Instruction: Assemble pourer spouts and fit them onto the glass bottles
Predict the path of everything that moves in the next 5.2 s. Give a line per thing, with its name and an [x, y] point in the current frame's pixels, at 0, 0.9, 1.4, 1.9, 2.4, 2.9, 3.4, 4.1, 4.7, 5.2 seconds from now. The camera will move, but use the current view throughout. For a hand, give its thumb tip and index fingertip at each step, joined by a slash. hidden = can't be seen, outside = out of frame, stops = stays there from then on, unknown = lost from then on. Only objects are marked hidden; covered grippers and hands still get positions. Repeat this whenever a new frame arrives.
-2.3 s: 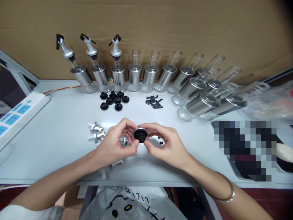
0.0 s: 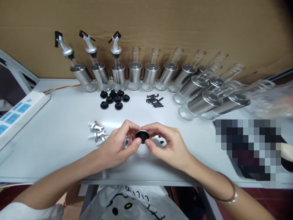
black spout lever: hidden hidden hidden hidden hidden [157, 106] [161, 112] [153, 115] [147, 119] [149, 116]
left hand: [139, 139]/[140, 133] [140, 144]/[137, 139] [138, 139]/[146, 132] [141, 139]/[146, 128] [143, 140]/[147, 129] [142, 139]/[147, 133] [142, 143]/[151, 135] [142, 142]/[151, 133] [143, 143]/[152, 137] [143, 143]/[152, 136]
right hand: [146, 140]/[141, 133] [148, 145]/[143, 135] [145, 144]/[146, 133] [146, 141]/[148, 134] [149, 136]/[146, 133] [160, 118]/[159, 108] [166, 114]/[163, 111] [158, 118]/[155, 116] [154, 124]/[152, 121] [153, 124]/[153, 121]

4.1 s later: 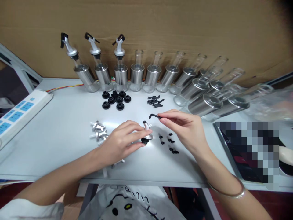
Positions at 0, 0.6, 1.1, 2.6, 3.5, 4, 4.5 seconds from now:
black spout lever: [154, 116] [149, 120] [151, 117] [150, 123] [147, 122] [146, 121] [143, 120]
left hand: [143, 142]/[153, 133] [144, 143]/[153, 137] [144, 143]/[154, 136] [140, 141]/[151, 135] [142, 142]/[151, 133] [142, 141]/[150, 131] [136, 132]/[139, 119]
right hand: [160, 119]/[157, 117] [155, 124]/[153, 122] [155, 124]/[155, 122] [151, 136]/[153, 129] [148, 141]/[148, 129] [147, 141]/[152, 129] [150, 134]/[149, 124]

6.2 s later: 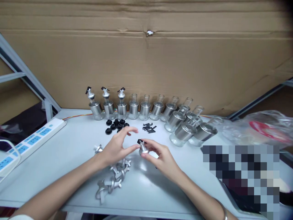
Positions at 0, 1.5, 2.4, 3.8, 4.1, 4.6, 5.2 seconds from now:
silver pourer spout with black stopper: [143, 149] [163, 137] [157, 125] [143, 126] [143, 130] [142, 133] [142, 134]
black spout lever: [141, 141] [166, 129] [158, 118] [148, 116] [147, 123] [146, 128] [146, 130]
glass bottle with steel sleeve: [133, 108] [140, 125] [137, 145] [140, 143] stops
left hand: [137, 144]/[138, 133] [143, 113]/[137, 102] [141, 143]/[143, 128] [149, 141]/[152, 134] [149, 145]/[152, 139] [152, 149]/[154, 140] [152, 148]/[157, 140]
right hand: [141, 154]/[139, 142] [160, 141]/[166, 130] [161, 129]/[156, 122] [146, 139]/[138, 126] [147, 141]/[137, 133] [145, 141]/[136, 136] [146, 140]/[136, 140]

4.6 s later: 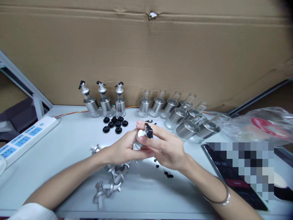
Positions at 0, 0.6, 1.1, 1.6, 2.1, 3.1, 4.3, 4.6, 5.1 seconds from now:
silver pourer spout with black stopper: [144, 134] [144, 135] [140, 128] [143, 134] [143, 139] [142, 135] [133, 90] stops
black spout lever: [148, 129] [149, 131] [140, 120] [145, 126] [145, 131] [145, 128] [134, 84] stops
glass bottle with steel sleeve: [141, 145] [140, 145] [140, 142] [140, 148] [141, 153] [142, 146] [131, 106] stops
left hand: [155, 152]/[157, 142] [156, 151]/[160, 141] [134, 118]/[149, 129] [138, 122]/[147, 123] [139, 128]/[143, 129] [142, 135]/[137, 130] [117, 116]/[116, 109] [114, 115]/[114, 107] [115, 125]/[118, 121]
right hand: [147, 143]/[138, 140] [149, 142]/[138, 143] [148, 125]/[135, 121] [146, 130]/[136, 131] [148, 133]/[140, 132] [151, 137]/[146, 121] [132, 97]/[134, 92] [132, 95]/[133, 90] [131, 97]/[131, 89]

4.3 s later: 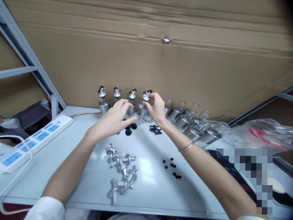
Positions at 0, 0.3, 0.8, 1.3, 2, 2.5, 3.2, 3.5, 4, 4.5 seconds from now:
silver pourer spout body: hidden hidden hidden hidden [134, 156] [134, 152] [149, 147] [150, 143] [151, 144] [152, 142]
left hand: [136, 117]/[133, 111] [134, 116]/[132, 109] [130, 126]/[131, 123] [139, 152]/[138, 154] [137, 159]/[135, 157] [139, 151]/[136, 152] [152, 142]/[149, 143] [150, 152]/[149, 142] [152, 149]/[151, 144] [152, 144]/[150, 138]
right hand: [144, 102]/[147, 98] [143, 101]/[145, 97] [142, 102]/[143, 95] [144, 152]/[142, 149] [150, 156]/[143, 151] [149, 158]/[145, 151] [150, 150]/[153, 148] [153, 147]/[153, 147] [155, 145]/[155, 147] [156, 144]/[155, 143]

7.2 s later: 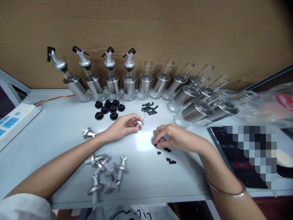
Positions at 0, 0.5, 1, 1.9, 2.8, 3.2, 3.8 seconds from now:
silver pourer spout body: [141, 122] [143, 127] [143, 128] [144, 129] [144, 129] [144, 131] [149, 137]
small black spout cap: [156, 145] [155, 122] [152, 124] [151, 124] [151, 125] [152, 126] [156, 129]
left hand: [140, 130]/[142, 124] [141, 135]/[145, 129] [141, 137]/[146, 131] [141, 137]/[146, 132] [142, 140]/[148, 131] [141, 142]/[148, 132] [147, 150]/[156, 142]
right hand: [156, 146]/[154, 147] [153, 123]/[156, 124] [149, 126]/[152, 126] [148, 125]/[153, 128] [150, 125]/[143, 123] [151, 128]/[145, 126] [158, 130]/[148, 130]

